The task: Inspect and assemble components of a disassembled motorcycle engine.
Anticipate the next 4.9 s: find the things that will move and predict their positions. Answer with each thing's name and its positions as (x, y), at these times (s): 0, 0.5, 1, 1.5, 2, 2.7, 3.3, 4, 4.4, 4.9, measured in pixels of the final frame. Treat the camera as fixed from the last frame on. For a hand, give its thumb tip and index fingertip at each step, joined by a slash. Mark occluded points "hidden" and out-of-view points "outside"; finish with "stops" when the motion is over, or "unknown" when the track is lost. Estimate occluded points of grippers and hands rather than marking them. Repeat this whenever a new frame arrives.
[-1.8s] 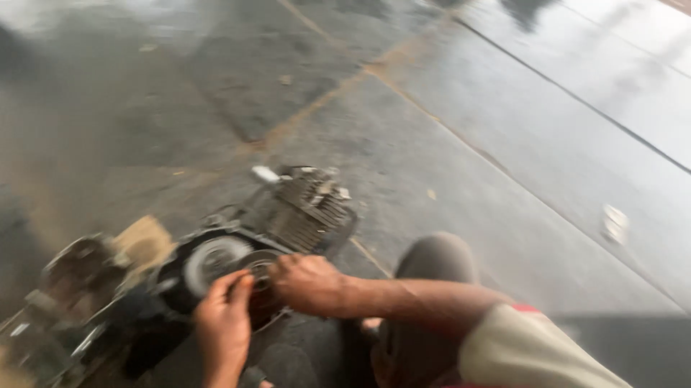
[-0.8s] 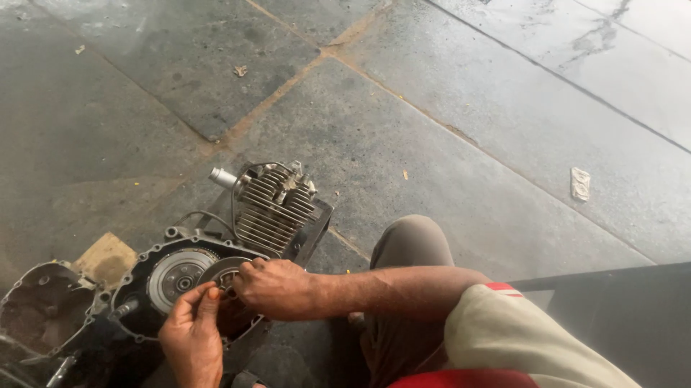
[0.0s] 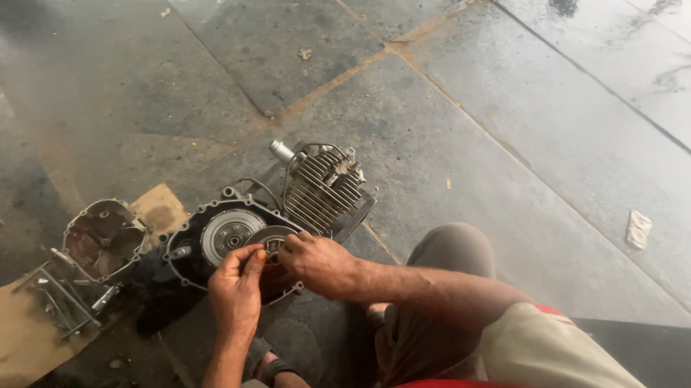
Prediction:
left hand: (262, 252)/(262, 248) (262, 252)/(263, 248) (263, 251)/(264, 247) (262, 251)/(263, 247) (263, 253)/(264, 248) (268, 254)/(269, 249) (286, 258)/(289, 255) (244, 249)/(252, 237) (248, 251)/(253, 235) (240, 255)/(241, 249)
right hand: (301, 271)/(290, 256) (304, 271)/(291, 255) (303, 270)/(294, 263) (304, 267)/(290, 258) (305, 268)/(293, 256) (295, 253)/(287, 248) (287, 260)/(287, 253) (302, 209)/(294, 196) (282, 241)/(278, 236) (264, 242)/(260, 232)

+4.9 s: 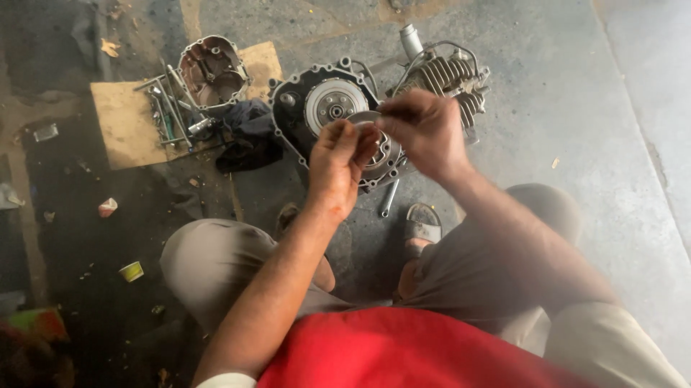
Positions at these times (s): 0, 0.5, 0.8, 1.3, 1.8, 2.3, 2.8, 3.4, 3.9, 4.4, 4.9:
round ribbed metal cover plate: (375, 149) (375, 149) (375, 149) (375, 149) (369, 146) (369, 146) (383, 124) (463, 66) (442, 87) (429, 95) (368, 124)
bunch of small metal screws: hidden hidden hidden hidden (308, 158) (311, 159) (313, 155) (325, 157) (312, 153) (312, 155) hidden
left hand: (347, 128)/(349, 123) (349, 134)/(355, 127) (338, 137)/(351, 135) (314, 144)/(320, 142) (298, 137)/(300, 126) (303, 137)/(307, 126) (306, 136)/(310, 124) (317, 131)/(326, 128) (291, 127)/(312, 124) (295, 129)/(310, 127) (324, 126)/(332, 131)
right hand: (379, 124)/(380, 111) (363, 155)/(362, 141) (355, 170)/(352, 155) (372, 154)/(367, 147) (388, 161)/(369, 137) (371, 157)/(348, 133) (387, 136)/(378, 113) (470, 73)/(487, 45) (447, 95)/(443, 77) (434, 103)/(428, 91) (372, 130)/(361, 119)

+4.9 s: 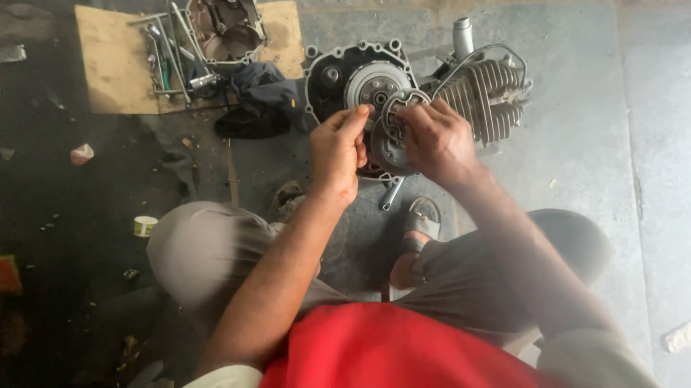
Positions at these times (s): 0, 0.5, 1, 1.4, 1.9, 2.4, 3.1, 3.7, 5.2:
round ribbed metal cover plate: (405, 115) (410, 116) (411, 118) (445, 98) (499, 114) (499, 110) (506, 106) (481, 98) (359, 82)
left hand: (363, 110)/(369, 117) (378, 115)/(378, 110) (384, 118)/(382, 109) (379, 118)/(377, 107) (376, 111)/(376, 106) (409, 143)/(405, 124) (409, 144)/(406, 135) (411, 149)/(411, 132) (434, 164)/(424, 168)
right hand: (412, 123)/(406, 111) (468, 102)/(471, 80) (416, 141)/(426, 85) (434, 128)/(455, 72) (508, 121)/(509, 97) (507, 120)/(514, 92) (527, 108)/(521, 82) (490, 109)/(495, 79) (375, 111)/(347, 43)

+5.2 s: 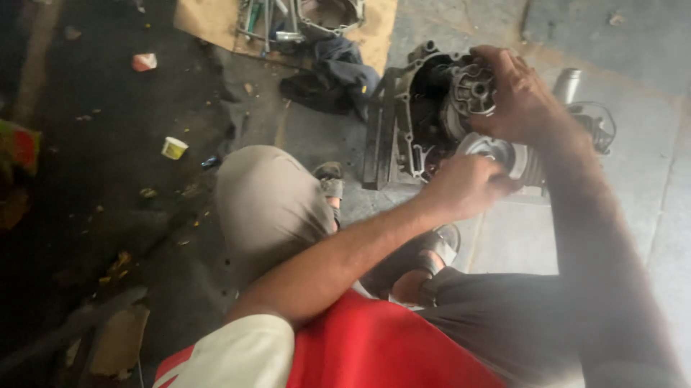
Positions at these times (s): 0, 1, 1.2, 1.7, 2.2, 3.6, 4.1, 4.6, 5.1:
bunch of small metal screws: hidden hidden hidden hidden (490, 177) (483, 139) hidden hidden hidden
left hand: (516, 192)/(499, 193) (490, 108)/(489, 131) (468, 105)/(474, 128) (496, 191)/(501, 181) (462, 143)/(501, 151) (473, 124)/(492, 101) (486, 144)/(498, 131) (484, 156)/(492, 119) (489, 180)/(486, 137)
right hand: (473, 123)/(477, 49) (507, 124)/(533, 59) (526, 172)/(526, 148) (530, 214)/(504, 181) (527, 222)/(553, 193) (498, 169)/(510, 150) (488, 166)/(496, 159) (484, 176)/(513, 151) (475, 192)/(495, 166)

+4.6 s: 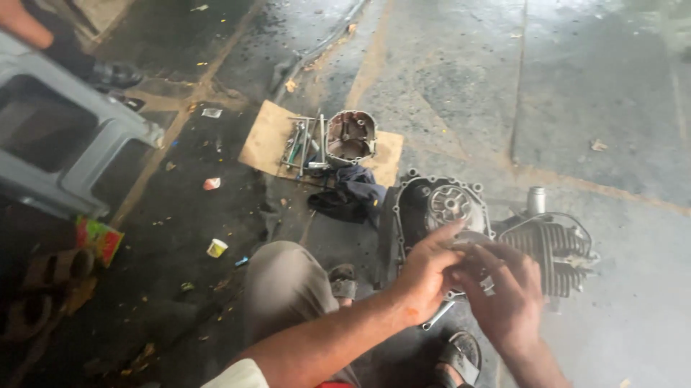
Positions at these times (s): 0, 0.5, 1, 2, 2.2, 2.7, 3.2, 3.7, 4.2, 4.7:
left hand: (460, 253)/(466, 224) (466, 273)/(466, 239) (463, 275)/(464, 241) (462, 272)/(480, 248) (458, 261)/(477, 238) (434, 229)/(466, 229) (501, 307)/(500, 273) outside/(538, 344) outside (507, 356)/(519, 299)
right hand: (462, 270)/(477, 248) (455, 283)/(465, 260) (453, 290)/(465, 256) (458, 286)/(472, 260) (453, 289)/(476, 254) (471, 286)/(494, 246) (499, 282)/(458, 263) (463, 281)/(453, 275) (455, 298)/(455, 292) (438, 311)/(424, 310)

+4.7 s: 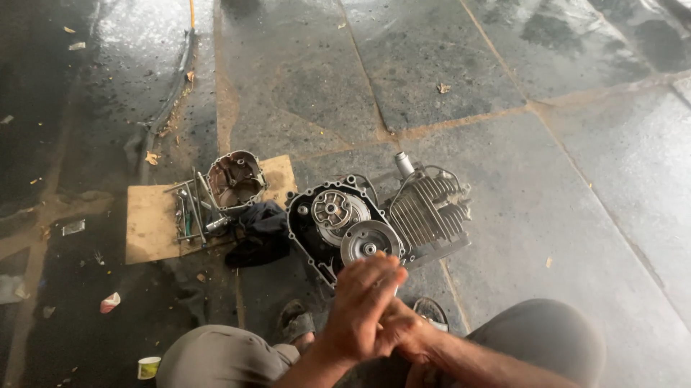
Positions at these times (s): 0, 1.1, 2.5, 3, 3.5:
left hand: (415, 327)/(403, 272) (411, 307)/(404, 286) (192, 232)/(191, 229) (194, 233)/(188, 239) (193, 225)/(187, 233)
right hand: (366, 310)/(358, 314) (371, 346)/(370, 340) unknown

